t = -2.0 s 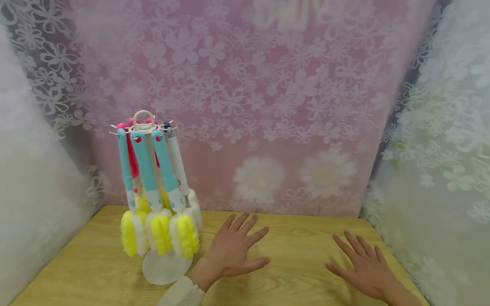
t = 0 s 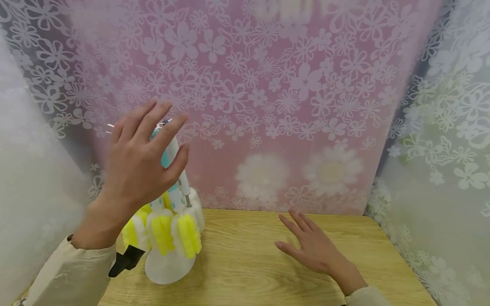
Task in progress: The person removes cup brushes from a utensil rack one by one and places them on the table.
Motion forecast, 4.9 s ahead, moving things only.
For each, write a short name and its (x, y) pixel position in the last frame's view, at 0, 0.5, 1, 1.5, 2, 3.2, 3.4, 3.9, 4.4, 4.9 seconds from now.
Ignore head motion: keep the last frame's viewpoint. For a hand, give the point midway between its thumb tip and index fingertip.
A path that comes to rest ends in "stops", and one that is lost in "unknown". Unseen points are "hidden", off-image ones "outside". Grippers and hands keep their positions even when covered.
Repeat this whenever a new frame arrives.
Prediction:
white rotating utensil rack: (159, 206) (159, 206) (156, 200) (159, 195) (158, 193) stops
white-handled sponge cup brush: (185, 185) (185, 185) (185, 185) (185, 185) (185, 182) (220, 182) (236, 190) (246, 222) (243, 248) (240, 252)
left hand: (191, 131) (168, 130) (162, 133) (162, 130) stops
right hand: (285, 228) (282, 230) (267, 222) (222, 198) (190, 185) (224, 183) (239, 188) (249, 213) (247, 237) (243, 245)

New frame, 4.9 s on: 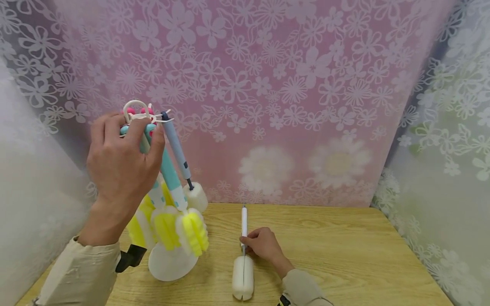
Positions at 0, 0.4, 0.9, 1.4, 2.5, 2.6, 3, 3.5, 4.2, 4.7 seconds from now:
blue-handled white sponge cup brush: (187, 173) (187, 173) (187, 173) (187, 173) (187, 182) (188, 182) (184, 187) (179, 190) (176, 187) (186, 182)
pink-handled yellow sponge cup brush: hidden hidden hidden (166, 169) (172, 169) (173, 169) (177, 169) (183, 170) (182, 175) (182, 175)
pink-handled yellow sponge cup brush: hidden hidden hidden hidden hidden hidden (167, 156) (160, 166) stops
left hand: (157, 123) (156, 123) (156, 124) (152, 126) (160, 130) (158, 130) (148, 131) (151, 124) (148, 128) (148, 127)
right hand: (247, 241) (247, 242) (250, 237) (255, 232) (261, 222) (261, 221) (252, 217) (224, 205) (180, 191) (190, 185)

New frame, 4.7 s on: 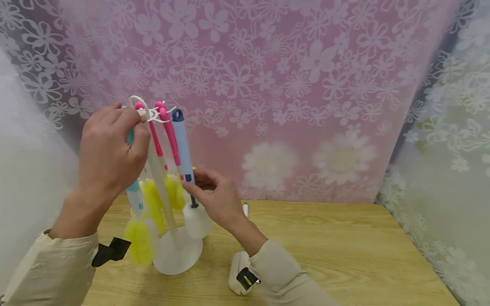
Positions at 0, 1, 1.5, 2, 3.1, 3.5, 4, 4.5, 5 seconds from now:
blue-handled white sponge cup brush: (188, 178) (275, 225) (268, 245) stops
pink-handled yellow sponge cup brush: (179, 167) (179, 167) (179, 167) (179, 167) (179, 167) (184, 176) (178, 179) (176, 179) (174, 175)
right hand: (192, 181) (274, 212) (267, 233) (265, 235) (275, 230) (278, 216) (262, 185) (205, 175) (179, 177)

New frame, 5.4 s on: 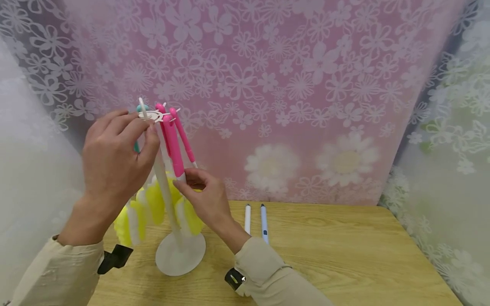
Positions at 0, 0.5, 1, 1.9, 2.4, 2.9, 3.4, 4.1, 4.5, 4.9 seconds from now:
pink-handled yellow sponge cup brush: (181, 176) (197, 178) (285, 184) (296, 245) (292, 249) (294, 249) stops
pink-handled yellow sponge cup brush: (194, 164) (194, 164) (194, 164) (194, 164) (194, 164) (194, 164) (203, 172) (200, 180) (196, 186) (194, 184)
teal-handled yellow sponge cup brush: hidden hidden hidden hidden hidden hidden (169, 170) (176, 167) (176, 163) (175, 163)
left hand: (158, 126) (156, 127) (156, 126) (157, 125) (156, 127) (156, 126) (151, 128) (149, 130) (146, 132) (155, 127)
right hand: (183, 178) (200, 178) (284, 176) (294, 232) (289, 237) (296, 233) (302, 227) (288, 214) (257, 202) (211, 180)

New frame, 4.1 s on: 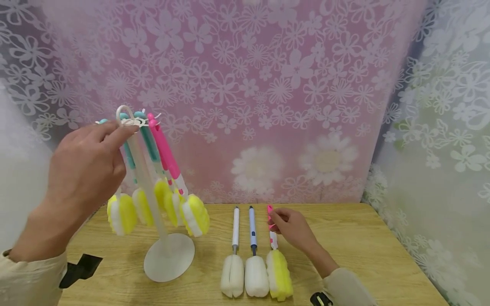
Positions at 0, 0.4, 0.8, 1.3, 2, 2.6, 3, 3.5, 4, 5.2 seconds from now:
pink-handled yellow sponge cup brush: (180, 182) (176, 187) (173, 185) (173, 181) (204, 177) (304, 205) (304, 240) (296, 247) stops
pink-handled yellow sponge cup brush: (169, 176) hidden hidden hidden (172, 179) (172, 179) (172, 179) (172, 179) (172, 179) (164, 193)
teal-handled yellow sponge cup brush: (159, 171) (159, 167) (158, 167) (163, 169) (163, 169) (163, 169) (163, 169) (163, 169) (163, 169) (172, 177)
right hand: (273, 214) (241, 202) (194, 183) (177, 180) (208, 175) (307, 192) (305, 225) (297, 234) (295, 236) (284, 207)

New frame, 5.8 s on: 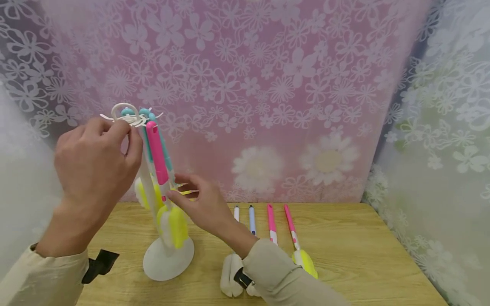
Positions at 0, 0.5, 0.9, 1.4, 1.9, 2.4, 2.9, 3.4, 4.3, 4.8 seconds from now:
pink-handled yellow sponge cup brush: (165, 190) (163, 187) (173, 186) (261, 161) (332, 190) (324, 240) (321, 248) (323, 246) (320, 246) (319, 247)
teal-handled yellow sponge cup brush: (171, 172) (167, 169) (167, 169) (172, 177) (170, 182) (169, 187) (169, 187) (168, 187) (163, 189) (161, 192)
right hand: (178, 183) (164, 179) (176, 176) (265, 154) (336, 180) (324, 219) (319, 231) (321, 230) (319, 229) (275, 202)

